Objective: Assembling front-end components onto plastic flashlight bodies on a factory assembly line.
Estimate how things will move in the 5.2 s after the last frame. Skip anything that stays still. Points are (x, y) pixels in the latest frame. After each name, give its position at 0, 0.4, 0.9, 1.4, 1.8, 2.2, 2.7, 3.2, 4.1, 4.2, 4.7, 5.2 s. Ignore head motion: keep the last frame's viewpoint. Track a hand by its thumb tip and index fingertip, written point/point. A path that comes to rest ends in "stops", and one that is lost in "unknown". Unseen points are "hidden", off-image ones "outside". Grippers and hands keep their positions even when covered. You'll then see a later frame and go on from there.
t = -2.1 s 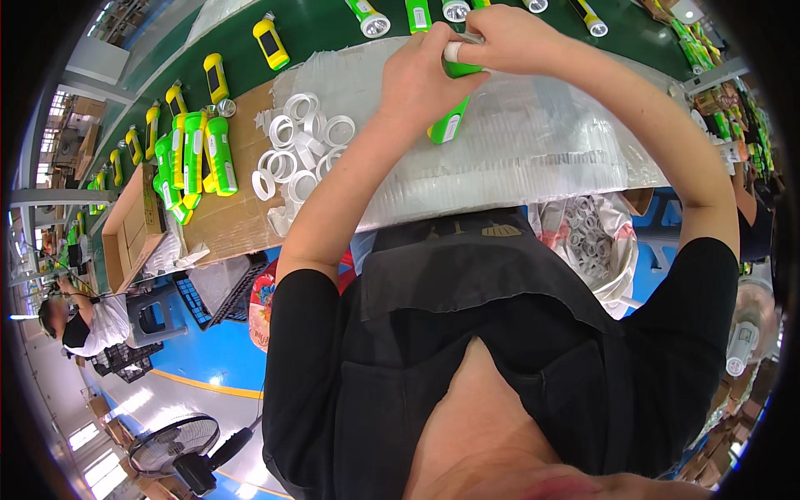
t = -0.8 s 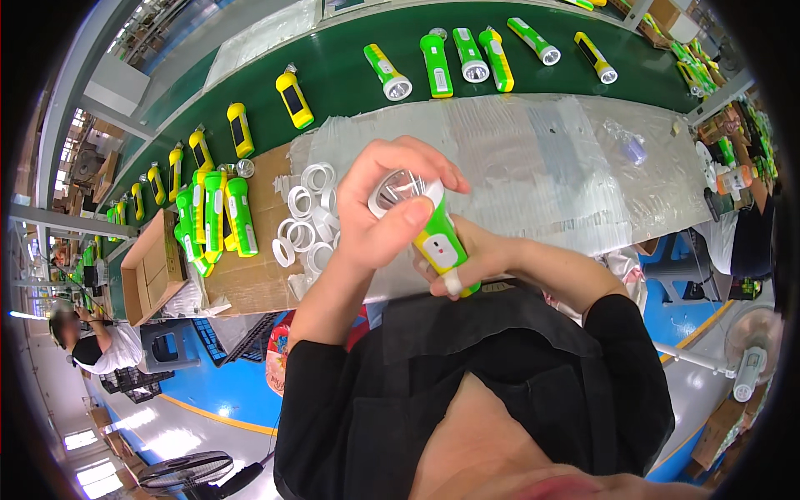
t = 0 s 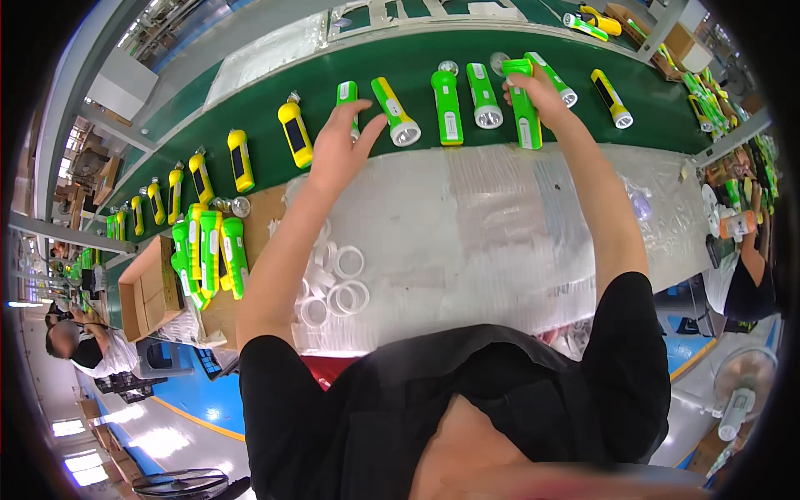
green and yellow flashlight: (348, 107) (366, 130) stops
green and yellow flashlight: (522, 104) (459, 221) (467, 345) (531, 314) (516, 318) (468, 333) (436, 244) (438, 244) (442, 254) (447, 254) (461, 255) (456, 253)
white plastic ring: hidden hidden hidden hidden hidden hidden hidden (373, 178) (433, 209) (445, 208) (472, 214) (463, 211)
left hand: (385, 120)/(369, 104) (430, 175)/(458, 204) (471, 282)/(495, 275) (494, 243)/(499, 213) (493, 276)/(511, 244) (450, 292)/(470, 264) (341, 200)/(312, 166) (362, 193)/(360, 173) (427, 244)/(429, 206) (438, 247)/(438, 207) (480, 241)/(467, 210) (479, 237)/(465, 208)
right hand: (507, 79)/(509, 75) (441, 237)/(457, 182) (451, 292)/(438, 270) (549, 269)/(528, 249) (514, 277)/(494, 251) (456, 293)/(438, 269) (424, 213)/(414, 187) (423, 217)/(414, 190) (441, 229)/(439, 180) (457, 224)/(454, 185) (497, 230)/(475, 200) (464, 225)/(499, 193)

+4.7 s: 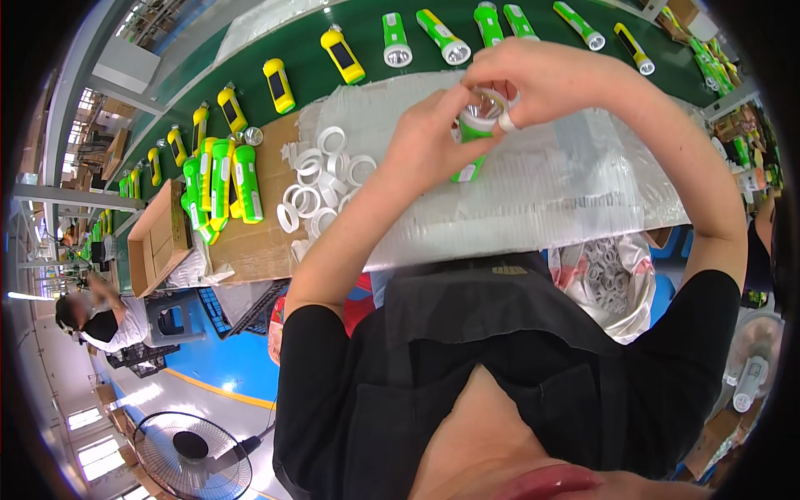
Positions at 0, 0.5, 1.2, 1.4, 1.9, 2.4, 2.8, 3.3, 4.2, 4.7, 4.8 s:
green and yellow flashlight: (474, 141) (469, 143) (462, 143) (448, 175) (410, 112) (436, 187) (434, 170) (466, 143) (451, 140) (327, 55) (358, 43)
green and yellow flashlight: (490, 26) (490, 26) (490, 26) (490, 26) (490, 26) (490, 26) (490, 26) (490, 26) (490, 26) (524, 43) (537, 43)
white plastic ring: (482, 107) (474, 109) (460, 107) (430, 121) (378, 76) (390, 137) (407, 120) (439, 84) (416, 98) (326, 78) (355, 61)
left hand: (492, 137)/(478, 104) (491, 135)/(475, 105) (482, 125)/(451, 99) (453, 111)/(449, 102) (377, 64)/(401, 54) (358, 142)/(423, 122) (404, 108)/(439, 101) (382, 56)/(433, 55) (435, 87)/(434, 81) (333, 64)/(314, 56) (327, 77)/(311, 67)
right hand: (508, 121)/(484, 94) (475, 119)/(507, 94) (436, 166)/(448, 131) (430, 202)/(432, 180) (414, 159)/(416, 163) (463, 237)/(436, 240) (426, 216)/(429, 212) (491, 144)/(449, 181) (461, 143)/(440, 165) (511, 36)/(530, 25) (513, 28)/(534, 18)

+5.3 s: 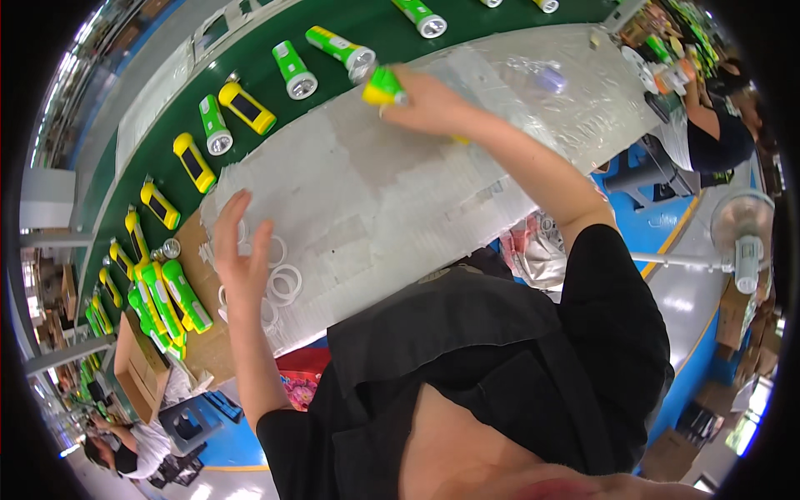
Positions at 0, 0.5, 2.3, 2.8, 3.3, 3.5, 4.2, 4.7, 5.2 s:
green and yellow flashlight: (415, 104) (597, 76) (584, 78) stops
stack of clear bluish lenses: (550, 79) (550, 79) (470, 86) (421, 132) (433, 171) (433, 185) (422, 195) (445, 255) (413, 181)
clear plastic wrap: (526, 69) (526, 69) (457, 66) (421, 98) (417, 128) (417, 136) (416, 162) (427, 223) (395, 144)
left hand: (267, 222)/(248, 196) (503, 85)/(494, 55) (449, 102)/(446, 89) (393, 92)/(390, 97) (394, 100)/(394, 113) (391, 109)/(390, 123) (410, 159)/(405, 159) (405, 154)/(400, 152) (375, 140)/(384, 123)
right hand: (384, 107)/(391, 68) (571, 57)/(590, 46) (480, 78)/(467, 80) (429, 121)/(423, 115) (462, 167)/(422, 134) (457, 184)/(429, 137) (433, 195)/(423, 154) (476, 270)/(432, 216) (429, 199)/(415, 143)

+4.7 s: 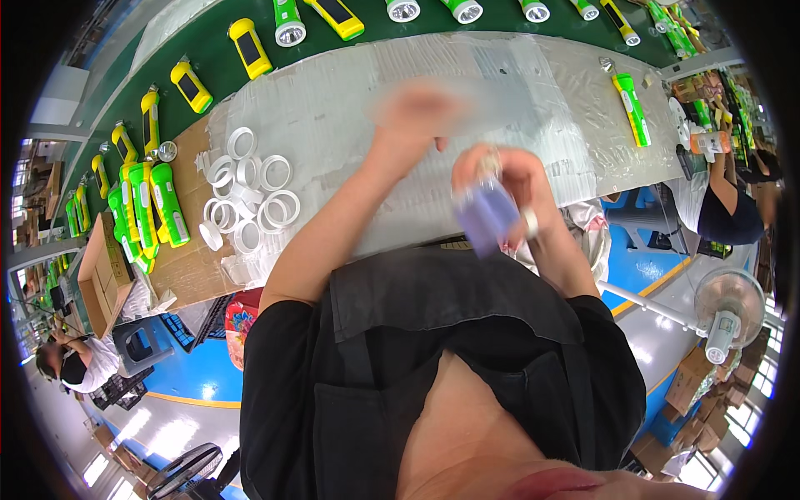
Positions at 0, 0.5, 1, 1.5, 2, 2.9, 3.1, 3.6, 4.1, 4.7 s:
stack of clear bluish lenses: (485, 216) (468, 136) (469, 131) (462, 162) (461, 155) (475, 146) (466, 147) (453, 160) (444, 169) (439, 151)
clear plastic wrap: (476, 179) (456, 97) (468, 94) (456, 124) (465, 126) (491, 121) (481, 122) (467, 127) (465, 138) (492, 138)
left hand: (457, 112)/(451, 109) (434, 88)/(446, 76) (426, 110)/(433, 97) (433, 143)/(439, 143) (439, 132)/(438, 130) (459, 165)/(462, 129) (460, 167)/(461, 128) (438, 167)/(456, 140) (433, 175)/(450, 151) (426, 161)/(432, 130)
right hand: (503, 243)/(477, 176) (472, 161)/(476, 103) (473, 153)/(473, 102) (473, 184)/(465, 128) (468, 178)/(469, 132) (483, 171)/(484, 120) (476, 172)/(476, 121) (467, 134)/(461, 127) (463, 150)/(458, 145) (501, 131)/(492, 112)

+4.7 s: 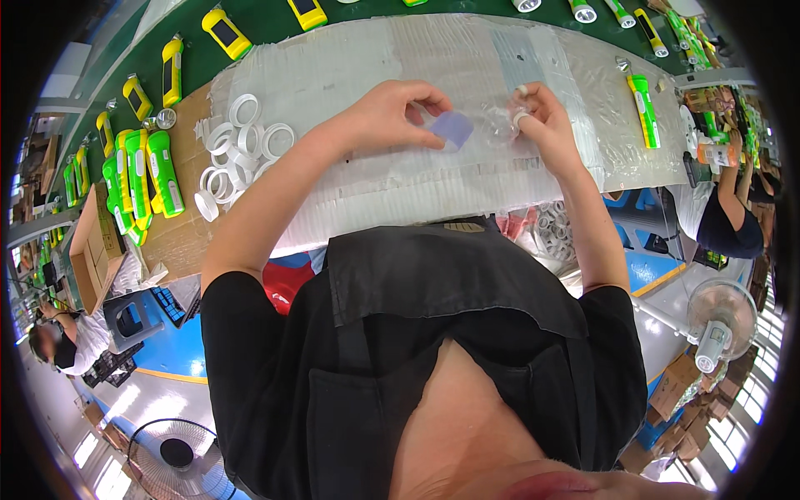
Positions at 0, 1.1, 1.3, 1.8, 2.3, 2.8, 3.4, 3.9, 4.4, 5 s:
green and yellow flashlight: (645, 110) (645, 110) (645, 110) (645, 110) (645, 110) (631, 104) (526, 71) (391, 198) (434, 185) (417, 187)
stack of clear bluish lenses: (451, 129) hidden hidden (422, 122) stops
clear plastic wrap: (504, 121) (509, 106) (506, 110) hidden hidden hidden hidden hidden hidden hidden
left hand: (436, 139)/(444, 108) (498, 127)/(508, 57) (501, 120)/(524, 82) unknown
right hand: (514, 115)/(506, 96) (505, 107)/(499, 86) (504, 104)/(493, 80) (513, 106)/(517, 85) (584, 158)/(591, 144) (627, 98)/(644, 88) (505, 83)/(532, 40) (374, 192)/(367, 147) (444, 136)/(418, 119) (410, 157)/(391, 131)

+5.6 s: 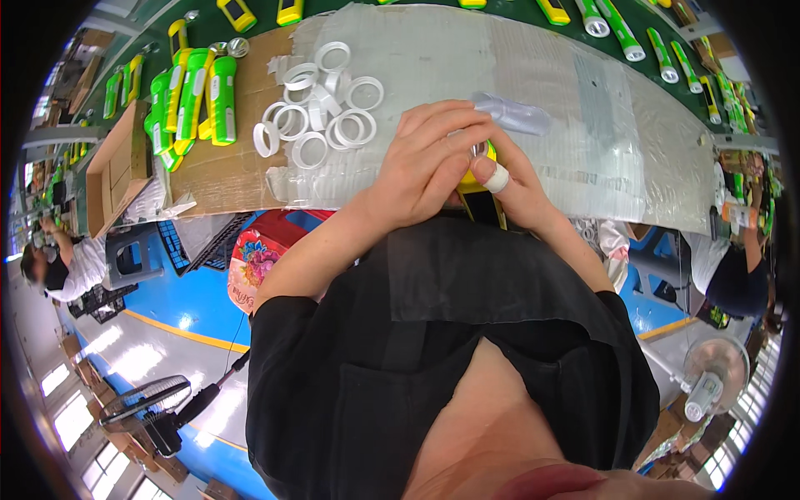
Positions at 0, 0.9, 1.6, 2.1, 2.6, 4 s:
green and yellow flashlight: (480, 185) (445, 89) (465, 89) (453, 120) (457, 123) (457, 98)
white plastic ring: hidden (377, 23) (433, 64) (502, 81) hidden (452, 59)
left hand: (466, 153)/(487, 128) (375, 38)/(372, 19) (429, 108)/(438, 60) (496, 112)/(489, 71) (500, 106)/(488, 68) (464, 86)/(444, 47)
right hand: (475, 156)/(454, 129) (425, 80)/(416, 55) (450, 78)/(448, 27) (519, 97)/(489, 58) (502, 75)/(519, 47) (418, 123)/(442, 94)

